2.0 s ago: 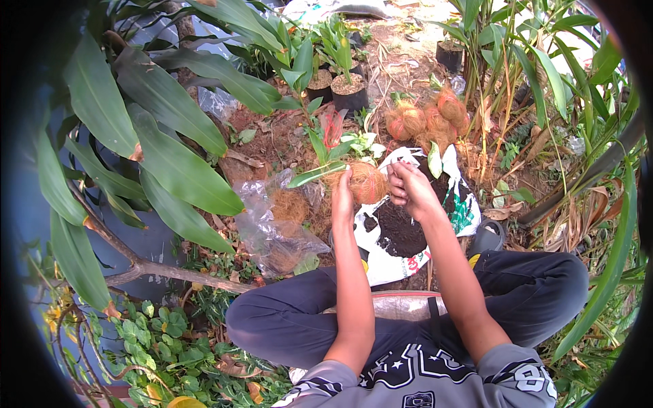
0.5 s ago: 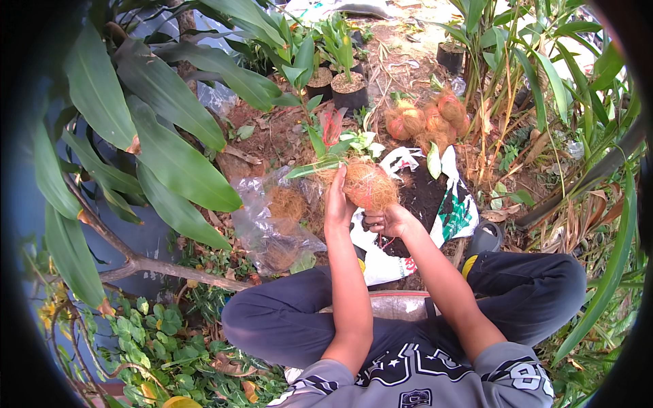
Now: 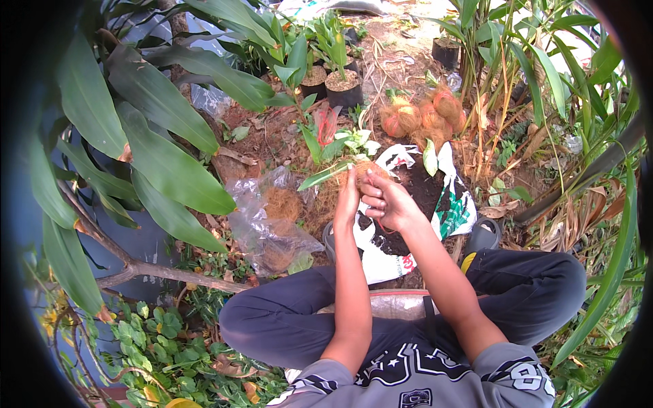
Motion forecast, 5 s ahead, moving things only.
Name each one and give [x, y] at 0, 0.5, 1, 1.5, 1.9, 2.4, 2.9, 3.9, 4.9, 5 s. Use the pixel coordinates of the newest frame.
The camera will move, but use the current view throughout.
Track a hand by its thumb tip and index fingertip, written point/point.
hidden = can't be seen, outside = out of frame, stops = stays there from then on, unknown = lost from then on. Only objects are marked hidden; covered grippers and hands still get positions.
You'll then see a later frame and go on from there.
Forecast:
coconut-fibre plant ball wrapped in red string: [367, 174] [367, 196] [347, 180] [355, 183] [368, 194] [432, 124] [426, 106] stops
left hand: [350, 169]/[365, 179] [344, 169]/[356, 168] [319, 167]/[333, 163] [326, 167]/[338, 160] [351, 175]/[359, 172] [356, 175]/[358, 176] [347, 179]/[349, 179] [345, 172]/[348, 170] [393, 169]/[392, 169] [399, 169]/[398, 169]
right hand: [371, 172]/[370, 183] [382, 187]/[382, 193] [363, 189]/[370, 202] [368, 204]/[389, 153] [371, 219]/[374, 175] [426, 136]/[448, 114] [422, 121]/[427, 92] [468, 188]/[474, 186] [460, 145]/[458, 147] [458, 145]/[455, 146]

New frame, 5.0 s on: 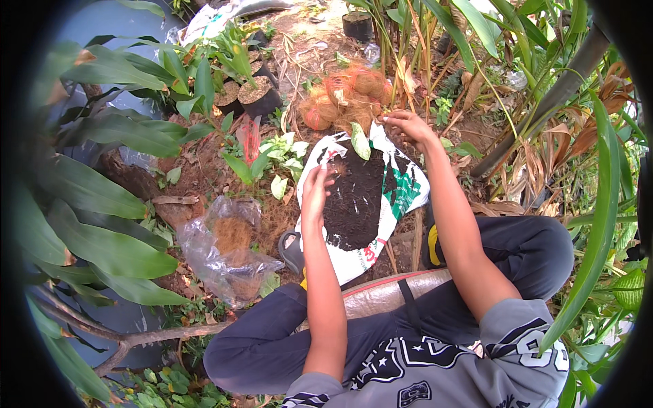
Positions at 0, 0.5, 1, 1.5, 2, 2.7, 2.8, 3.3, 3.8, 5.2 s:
thin seedling with roots: hidden [325, 180] [319, 190] [309, 190] [336, 195] [270, 178] [272, 178] [269, 178] [288, 178] [323, 183]
left hand: [325, 167]/[327, 165] [326, 187]/[328, 187] [318, 192]/[318, 194] [315, 194]/[324, 195] [335, 206]/[343, 205] [274, 180]/[284, 177] [273, 179]/[284, 177] [273, 182]/[283, 178] [287, 184]/[296, 179] [304, 179]/[309, 173]
right hand: [384, 120]/[382, 122] [335, 174]/[336, 177] [361, 185]/[369, 176] [338, 215]/[335, 214] [343, 180]/[344, 184] [352, 217]/[365, 196] [344, 227]/[357, 206] [368, 173]/[380, 159] [335, 206]/[340, 190] [347, 197]/[340, 201]

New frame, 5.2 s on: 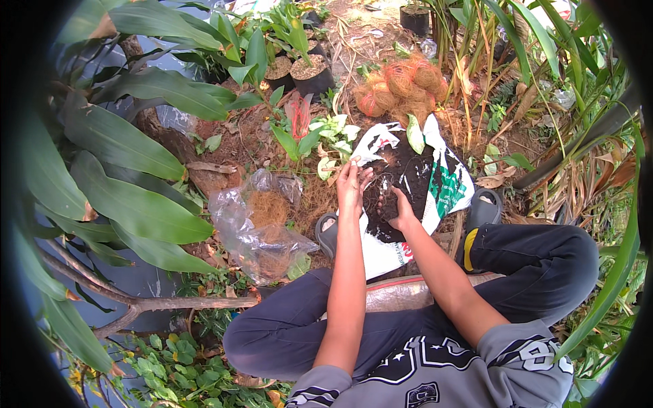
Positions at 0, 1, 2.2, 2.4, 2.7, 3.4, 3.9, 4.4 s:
thin seedling with roots: [371, 171] [394, 171] [405, 163] [409, 160] [420, 162] [427, 154] stops
dark soil ball: [388, 204] [397, 200] [409, 195] [413, 192] [416, 188] [422, 185] stops
left hand: [354, 164]/[358, 159] [396, 197]/[394, 191] [387, 186]/[390, 186] [382, 214]/[369, 215] [397, 218]/[372, 226] [386, 192]/[370, 184] [406, 192]/[392, 178] [389, 194]/[391, 198]
right hand: [391, 189]/[383, 192] [399, 182]/[388, 181] [413, 176]/[410, 180] [420, 174]/[417, 178] [424, 169]/[422, 175] [430, 166]/[426, 172] stops

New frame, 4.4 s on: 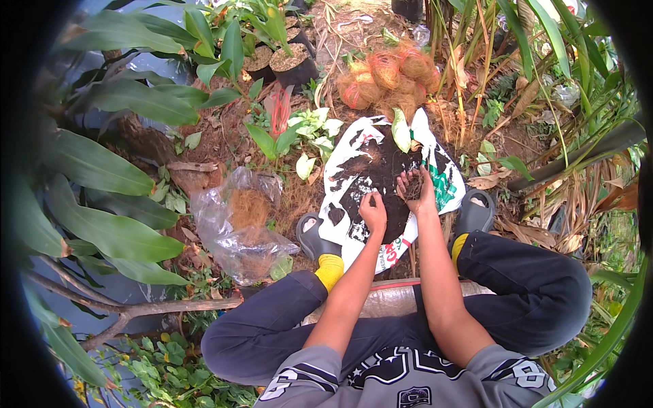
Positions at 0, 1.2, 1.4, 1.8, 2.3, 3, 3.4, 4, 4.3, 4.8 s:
thin seedling with roots: [417, 149] [384, 143] [385, 145] [387, 148] [390, 153] [389, 154] hidden hidden hidden hidden
dark soil ball: [413, 186] [397, 186] [401, 185] hidden hidden hidden [408, 160] [418, 167] [417, 168] [414, 175]
left hand: [375, 192]/[377, 195] [402, 176]/[405, 165] [400, 178]/[403, 169] [401, 175]/[404, 158] [405, 179]/[403, 162] [406, 182]/[392, 162] [372, 214]/[356, 209] [407, 194]/[380, 178] [411, 194]/[404, 180] [378, 185]/[386, 193]
right hand: [422, 166]/[415, 173] [401, 164]/[388, 159] [406, 164]/[389, 163] [396, 164]/[383, 160] [394, 168]/[382, 166] [391, 172]/[381, 171] [410, 141]/[402, 144] [424, 147]/[416, 149] [424, 148]/[414, 150] [421, 154]/[413, 157]

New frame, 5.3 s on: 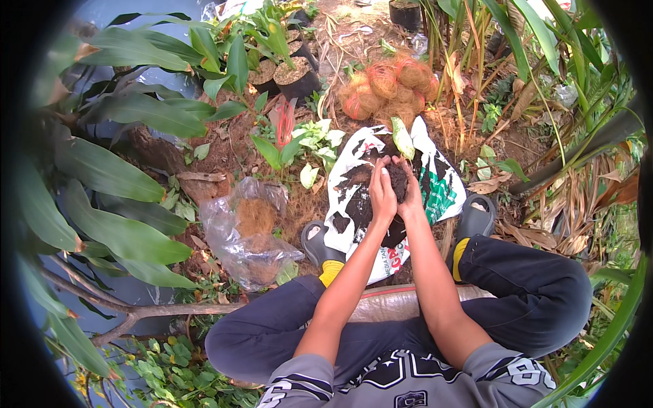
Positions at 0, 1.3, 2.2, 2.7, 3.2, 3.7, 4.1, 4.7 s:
dark soil ball: [396, 181] hidden hidden [375, 191] [352, 180] [354, 178] [351, 182] [358, 183]
left hand: [387, 171]/[393, 163] [405, 186]/[408, 171] [401, 182]/[397, 165] [360, 179]/[369, 172] [339, 171]/[345, 167] [338, 170]/[344, 166] [337, 174]/[343, 169] [342, 177]/[348, 170]
right hand: [405, 164]/[395, 159] [400, 174]/[388, 171] [403, 175]/[393, 173] [381, 166]/[379, 166] [408, 190]/[423, 177] [398, 193]/[416, 184] [370, 198]/[375, 179] [375, 202]/[383, 201]

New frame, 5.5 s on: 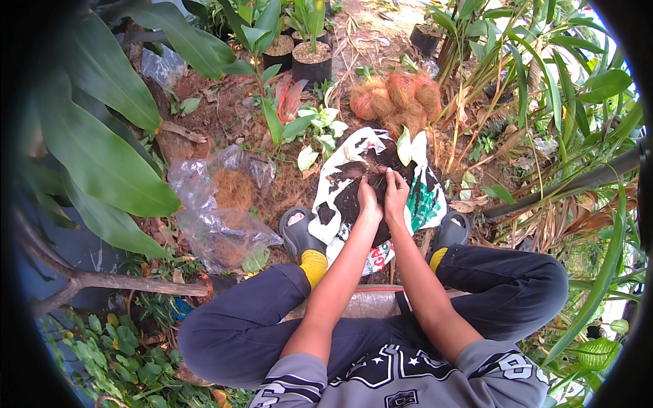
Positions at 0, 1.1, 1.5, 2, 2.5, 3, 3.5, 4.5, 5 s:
thin seedling with roots: [369, 167] [363, 178] [357, 173] [358, 178] [352, 183] [348, 183] [372, 163] hidden hidden
dark soil ball: [379, 186] hidden hidden [393, 192] [388, 188] [382, 185] [376, 181] [351, 173] [357, 177]
left hand: [365, 176]/[379, 169] [398, 181]/[401, 173] [394, 186]/[397, 173] [406, 189]/[406, 178] [399, 195]/[403, 180] [389, 198]/[393, 181] [359, 165]/[367, 165] [331, 157]/[350, 151] [341, 164]/[357, 161]
right hand: [389, 170]/[381, 169] [397, 173]/[388, 169] [390, 174]/[378, 172] [396, 177]/[386, 170] [394, 178]/[384, 173] [383, 182]/[372, 182] [388, 164]/[378, 164] [348, 201]/[361, 185] [351, 228]/[352, 218]

